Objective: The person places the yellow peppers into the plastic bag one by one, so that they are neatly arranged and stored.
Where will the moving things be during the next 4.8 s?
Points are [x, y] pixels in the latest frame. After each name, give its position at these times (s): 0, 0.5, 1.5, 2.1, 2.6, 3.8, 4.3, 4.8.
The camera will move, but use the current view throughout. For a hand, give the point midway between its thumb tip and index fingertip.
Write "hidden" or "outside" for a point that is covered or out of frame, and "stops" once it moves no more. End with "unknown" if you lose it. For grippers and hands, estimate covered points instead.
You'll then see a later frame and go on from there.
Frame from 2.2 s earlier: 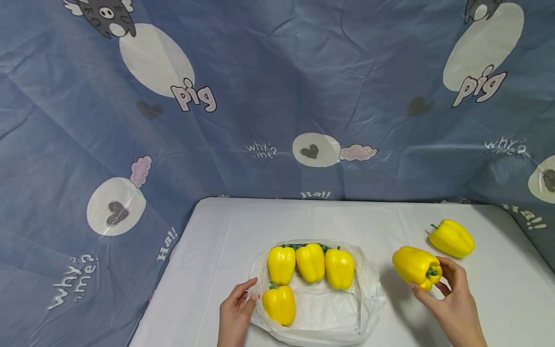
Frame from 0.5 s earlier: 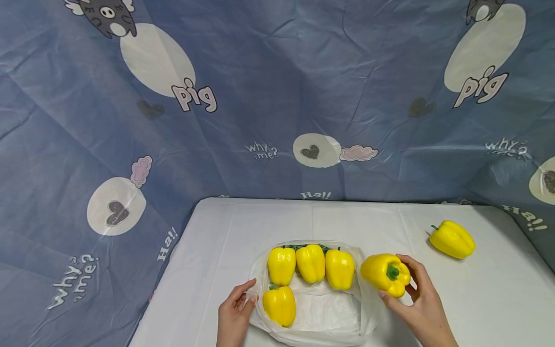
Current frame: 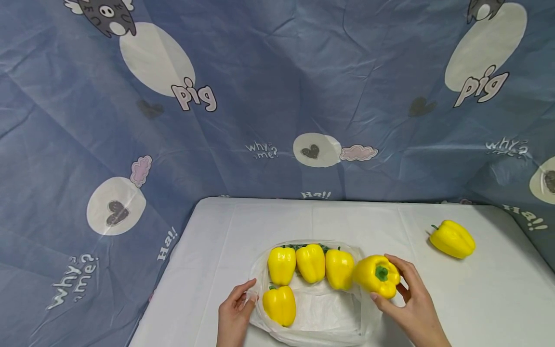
yellow bell pepper: [376, 276] [364, 278] [341, 289] [333, 294] [324, 300] [312, 307] stops
right hand: [369, 271] [361, 275] [337, 283] [328, 284] [318, 288] [309, 293] stops

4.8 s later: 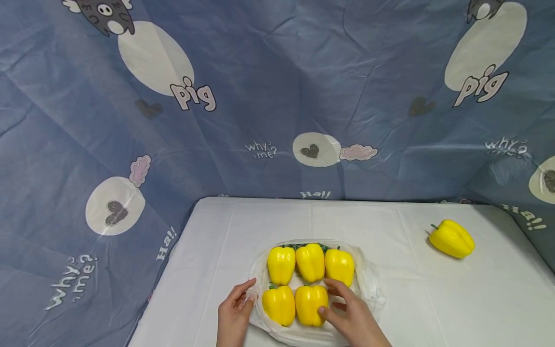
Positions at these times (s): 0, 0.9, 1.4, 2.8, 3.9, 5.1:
right hand: [311, 293] [329, 286] [342, 281] [389, 272] [433, 260] [452, 245]

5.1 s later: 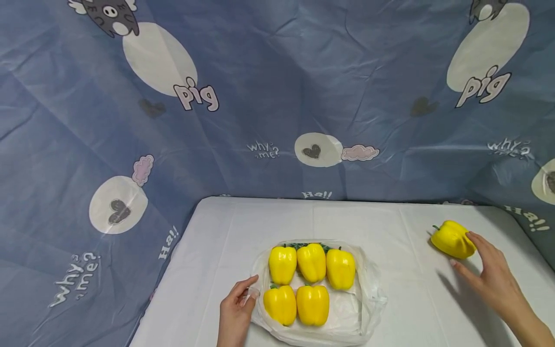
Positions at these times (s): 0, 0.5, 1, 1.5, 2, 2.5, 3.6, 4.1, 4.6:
yellow bell pepper: [453, 239] [453, 239] [453, 239] [452, 238] [453, 239] [453, 243] [448, 254] [442, 259] [435, 263]
right hand: [454, 246] [454, 239] [448, 234] [448, 232] [450, 235] [451, 238] [447, 249] [440, 255] [435, 259]

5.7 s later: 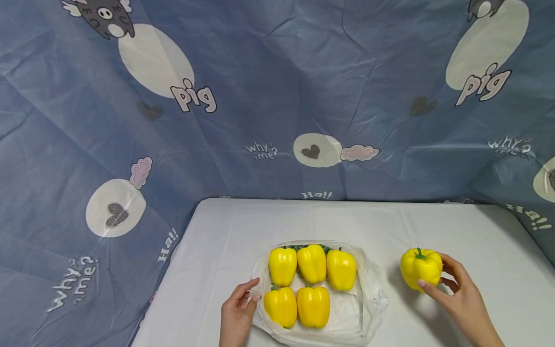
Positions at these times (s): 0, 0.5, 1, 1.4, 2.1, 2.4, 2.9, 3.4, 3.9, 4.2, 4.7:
yellow bell pepper: [421, 269] [413, 272] [404, 276] [399, 281] [392, 286] [388, 287] [378, 291] [367, 295] [356, 297] [352, 301] [349, 307]
right hand: [421, 265] [414, 267] [406, 268] [399, 271] [390, 273] [386, 275] [377, 279] [365, 285] [354, 290] [349, 293] [345, 299]

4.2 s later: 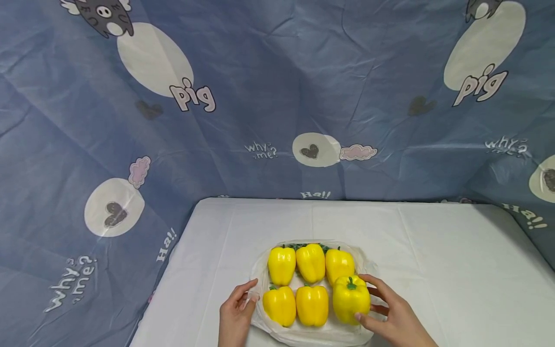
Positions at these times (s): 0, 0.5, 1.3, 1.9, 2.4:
yellow bell pepper: [351, 300] [348, 306] stops
right hand: [348, 292] [344, 298] [343, 305] [339, 302] [339, 298]

